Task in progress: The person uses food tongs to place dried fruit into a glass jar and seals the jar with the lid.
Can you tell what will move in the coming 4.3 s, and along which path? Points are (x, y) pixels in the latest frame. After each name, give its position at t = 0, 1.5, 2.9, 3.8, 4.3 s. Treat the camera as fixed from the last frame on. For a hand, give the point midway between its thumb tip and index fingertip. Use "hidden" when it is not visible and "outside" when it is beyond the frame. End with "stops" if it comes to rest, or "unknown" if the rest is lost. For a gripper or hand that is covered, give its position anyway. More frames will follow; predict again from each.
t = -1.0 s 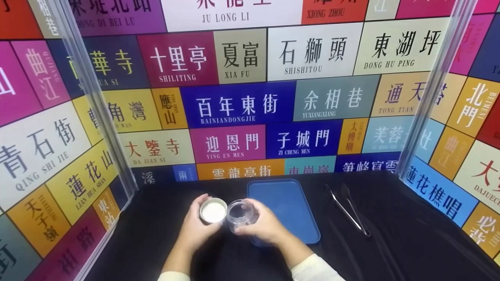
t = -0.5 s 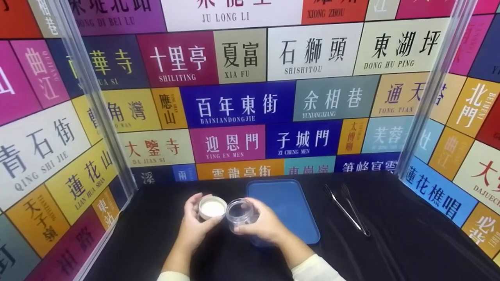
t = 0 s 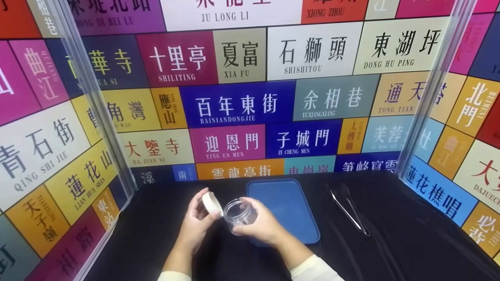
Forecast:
white round jar lid: (212, 205) (229, 213) (231, 214) (233, 213) (232, 217)
left hand: (219, 197) (239, 205) (241, 205) (241, 204) (242, 210)

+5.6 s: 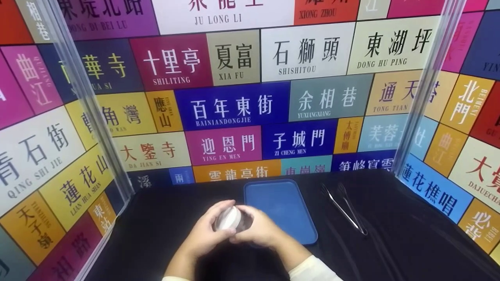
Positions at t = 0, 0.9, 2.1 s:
small clear glass jar: (241, 222) (239, 219) (235, 230)
left hand: (240, 212) (232, 214) (231, 224)

